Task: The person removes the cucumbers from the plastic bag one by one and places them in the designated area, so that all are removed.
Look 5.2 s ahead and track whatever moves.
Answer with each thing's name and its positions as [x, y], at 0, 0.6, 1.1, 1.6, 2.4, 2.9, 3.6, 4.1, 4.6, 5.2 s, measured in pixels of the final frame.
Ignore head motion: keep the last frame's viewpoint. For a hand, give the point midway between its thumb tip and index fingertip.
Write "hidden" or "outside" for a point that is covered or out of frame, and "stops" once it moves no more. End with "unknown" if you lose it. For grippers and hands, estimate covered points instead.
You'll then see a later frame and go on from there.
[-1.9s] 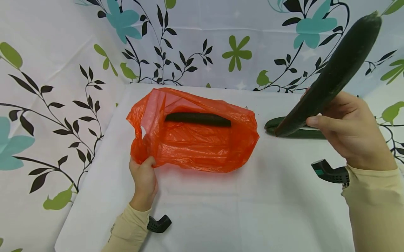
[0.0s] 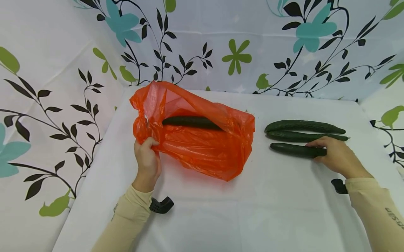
red plastic bag: [193, 137] [194, 137] [194, 137] [194, 137] [193, 131] [189, 148] [195, 136] stops
dark green cucumber: [309, 152] [309, 151] [307, 148] [300, 151] stops
left hand: [150, 131] [150, 131] [151, 130] [152, 130] [153, 133] [155, 136] stops
right hand: [306, 152] [306, 150] [299, 146] [257, 132] [183, 152] [179, 130] [199, 115] [201, 117] [200, 120] [202, 123]

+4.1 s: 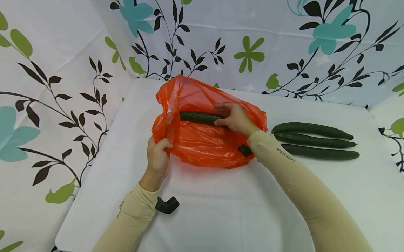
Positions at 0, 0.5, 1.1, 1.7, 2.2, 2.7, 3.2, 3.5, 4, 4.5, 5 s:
dark green cucumber: [204, 118] [205, 118] [205, 121] [204, 121] [203, 123] [203, 124] [198, 128] [192, 118] [211, 85] [261, 64] [328, 66]
left hand: [168, 132] [167, 131] [167, 130] [154, 122] [142, 119] [137, 119] [141, 120] [144, 122] [145, 122] [141, 124] [140, 126]
right hand: [210, 114] [209, 117] [211, 121] [212, 121] [212, 123] [216, 125] [211, 128] [207, 125] [212, 113] [239, 102] [289, 104]

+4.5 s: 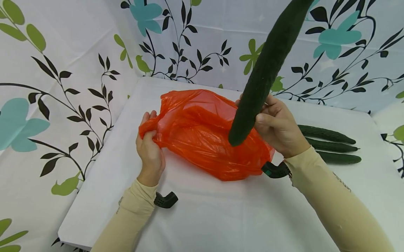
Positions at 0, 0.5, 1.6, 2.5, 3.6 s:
dark green cucumber: [269, 66] [335, 70] [339, 136] [319, 166] [318, 167]
left hand: [147, 121] [146, 123] [141, 119] [138, 120] [144, 124]
right hand: [246, 102] [294, 106] [343, 146] [330, 170] [331, 173]

